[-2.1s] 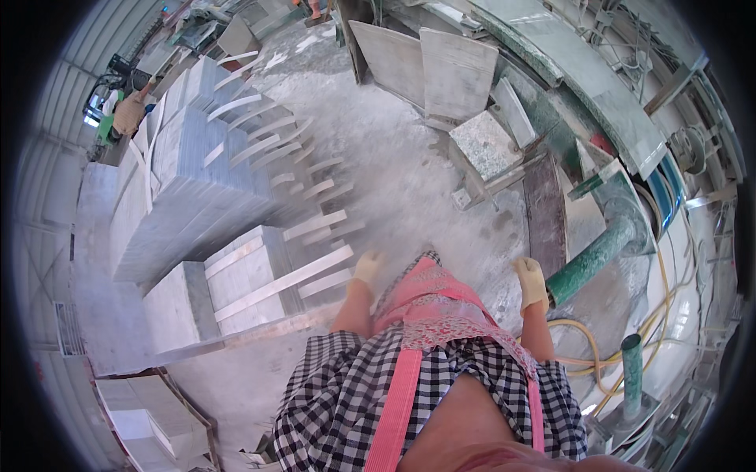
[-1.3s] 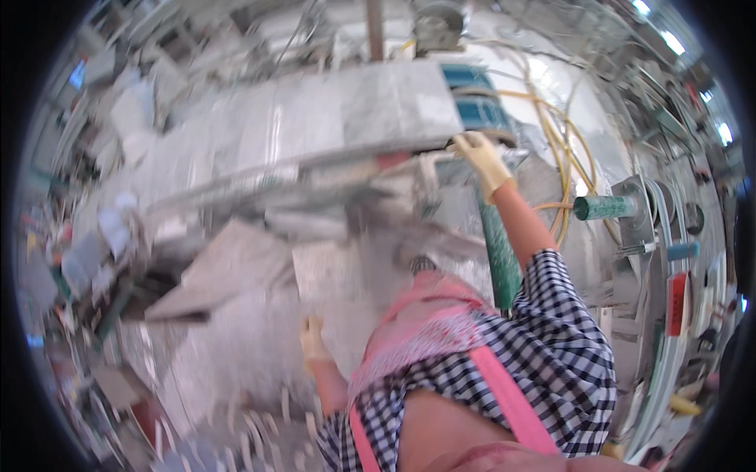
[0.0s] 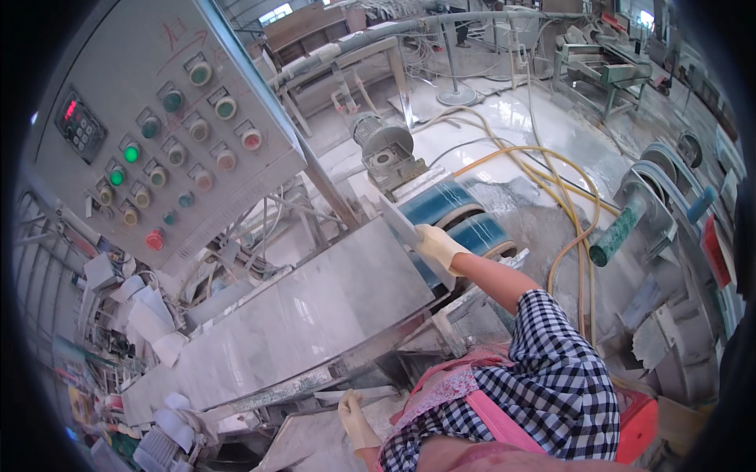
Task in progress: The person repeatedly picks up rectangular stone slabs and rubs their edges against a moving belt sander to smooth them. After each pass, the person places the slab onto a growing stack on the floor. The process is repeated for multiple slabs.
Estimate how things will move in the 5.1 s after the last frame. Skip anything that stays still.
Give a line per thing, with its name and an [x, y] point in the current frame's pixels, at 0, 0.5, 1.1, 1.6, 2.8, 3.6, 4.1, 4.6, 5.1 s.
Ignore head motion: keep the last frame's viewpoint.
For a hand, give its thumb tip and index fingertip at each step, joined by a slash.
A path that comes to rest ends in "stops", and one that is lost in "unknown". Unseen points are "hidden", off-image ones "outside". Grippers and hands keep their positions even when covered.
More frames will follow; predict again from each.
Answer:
bunch of grey-white marble slabs: [413, 240] [419, 223] [423, 217] [430, 224] [412, 237] [395, 261] [391, 257] stops
left hand: [351, 397]/[352, 392] [376, 273]/[371, 268] [413, 246]/[380, 235] [377, 252]/[366, 251] [397, 266]/[358, 261] [368, 266]/[368, 264] [370, 290]/[335, 284] [334, 286]/[336, 277] [345, 287]/[329, 281]
right hand: [414, 243]/[413, 237] [427, 241]/[422, 233] [433, 243]/[427, 237] [435, 236]/[430, 232] [417, 257]/[418, 253] [393, 280]/[402, 264] [403, 270]/[402, 266] [396, 270]/[401, 264] [391, 275]/[402, 260]

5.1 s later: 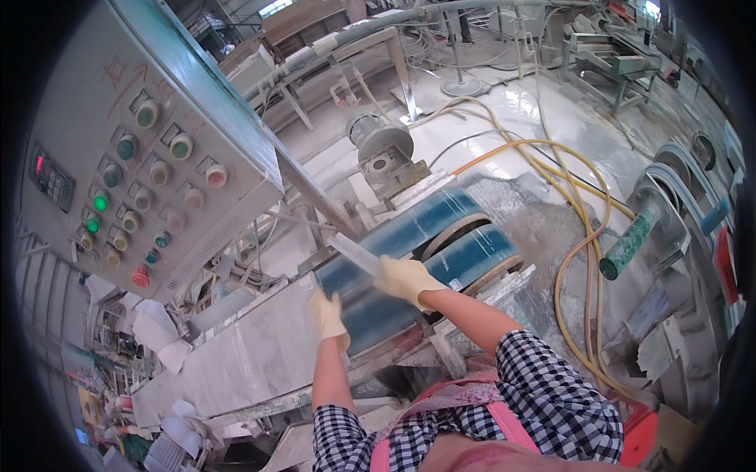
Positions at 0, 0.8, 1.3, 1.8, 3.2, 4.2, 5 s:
bunch of grey-white marble slabs: [373, 265] [377, 260] [376, 258] [371, 259] [380, 281] [397, 274] [375, 423]
left hand: [336, 291]/[320, 285] [303, 301]/[304, 301] [353, 264]/[351, 252] [356, 249]/[360, 238] [347, 314]/[324, 290] [357, 304]/[336, 288] outside
right hand: [376, 282]/[389, 267] [377, 276]/[389, 262] [378, 278]/[390, 257] [386, 269]/[388, 256] [427, 257]/[430, 235] [438, 273]/[433, 249] [371, 388]/[374, 376]

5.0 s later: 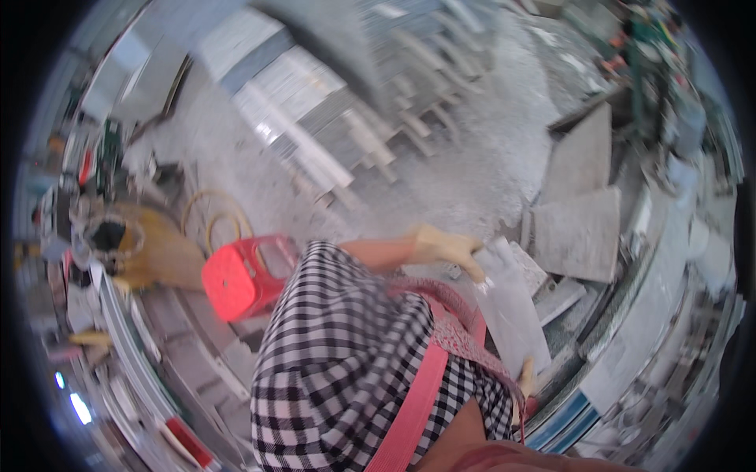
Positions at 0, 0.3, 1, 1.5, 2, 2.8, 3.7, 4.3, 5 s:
bunch of grey-white marble slabs: [512, 307] [453, 233] [299, 90] [290, 86] [291, 84] [295, 81] [309, 74] hidden hidden
left hand: [478, 280]/[487, 260] [399, 235]/[400, 209] [263, 121]/[254, 112] [262, 108]/[250, 105] [255, 100]/[242, 105] [257, 92]/[252, 95] [254, 87]/[262, 93] [457, 107]/[448, 105] [623, 191]/[614, 192]
right hand: [524, 355]/[523, 352] [514, 242]/[512, 231] [334, 69]/[343, 54] [324, 65]/[333, 48] [321, 39]/[324, 46] [327, 34]/[334, 45] [511, 185]/[511, 190] [572, 284]/[567, 288] [558, 408]/[546, 409]

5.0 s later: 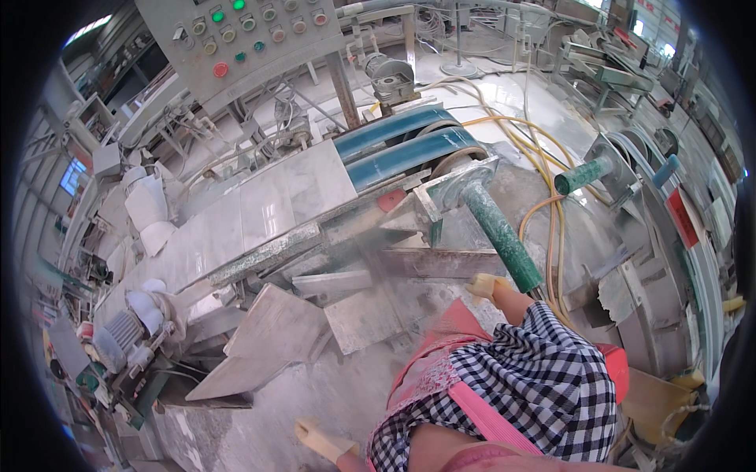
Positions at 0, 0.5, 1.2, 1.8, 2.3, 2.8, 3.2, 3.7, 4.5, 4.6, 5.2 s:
bunch of grey-white marble slabs: [332, 175] [332, 175] [332, 175] [332, 175] [332, 162] [331, 160] [326, 149] [328, 133] [329, 128] [330, 127] [317, 137]
left hand: [301, 424]/[307, 424] [299, 392]/[312, 398] [296, 366]/[306, 367] [277, 225]/[264, 222] [292, 220]/[274, 213] [296, 215]/[278, 211] [297, 212]/[279, 209] [296, 183]/[282, 187] [321, 162]/[300, 153] [317, 161]/[300, 153] [299, 140]/[302, 142]
right hand: [466, 289]/[471, 289] [461, 275]/[466, 279] [433, 207]/[435, 212] [354, 152]/[358, 142] [339, 163]/[341, 154] [331, 155]/[340, 150] [328, 151]/[325, 144] [340, 141]/[334, 139] [341, 140]/[335, 132] [341, 139]/[335, 131] [321, 137]/[319, 136]

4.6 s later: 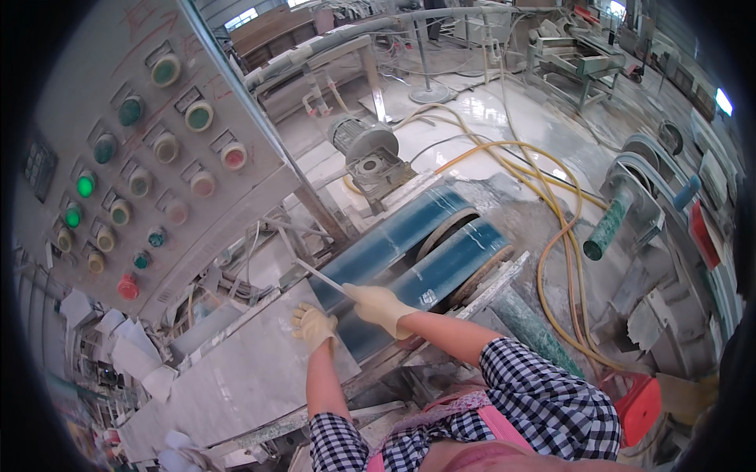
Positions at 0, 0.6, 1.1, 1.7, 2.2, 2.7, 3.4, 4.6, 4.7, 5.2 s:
bunch of grey-white marble slabs: [338, 288] [323, 300] [312, 295] [317, 290] [318, 289] [318, 285] [329, 297] [326, 281] [326, 281] [333, 292]
left hand: [329, 320]/[304, 308] [299, 306]/[303, 301] [300, 329]/[272, 324] [272, 322]/[270, 318] [291, 299]/[294, 295] [284, 334]/[258, 331] [296, 303]/[297, 297] [252, 349]/[242, 345] [240, 348]/[235, 343] [310, 301]/[310, 299]
right hand: [357, 303]/[345, 289] [330, 308]/[326, 303] [333, 309]/[329, 300] [331, 299]/[332, 296] [326, 304]/[333, 290] [333, 301]/[337, 289] [327, 300]/[339, 284] [341, 301]/[347, 281] [340, 301]/[346, 282] [333, 304]/[347, 282]

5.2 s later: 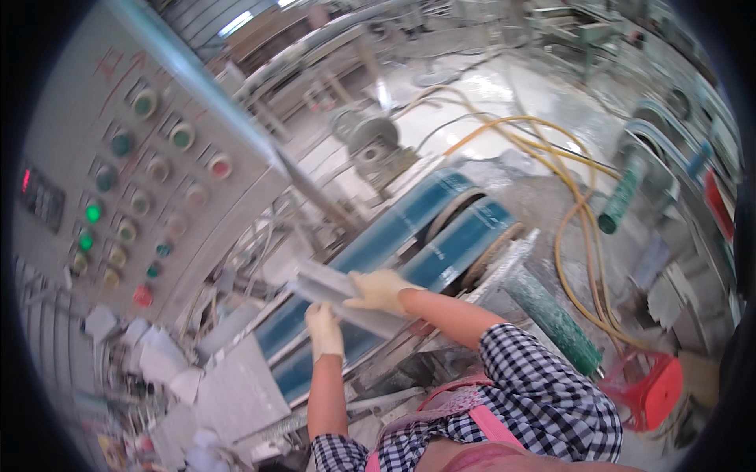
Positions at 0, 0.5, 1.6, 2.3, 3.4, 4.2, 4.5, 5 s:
bunch of grey-white marble slabs: [348, 295] [346, 288] [362, 269] [364, 275] [378, 307] [381, 315] [388, 307] [392, 306]
left hand: [327, 304]/[328, 301] [328, 327]/[325, 319] [340, 448]/[336, 441] [349, 452]/[346, 445] [349, 447]/[347, 441] [328, 328]/[327, 316] [329, 327]/[329, 315] [335, 332]/[330, 320]
right hand: [349, 307]/[362, 283] [355, 309]/[360, 280] [368, 277]/[371, 254] [363, 278]/[365, 258] [388, 310]/[367, 286] [387, 320]/[372, 300] [430, 292]/[423, 243] [433, 298]/[430, 254]

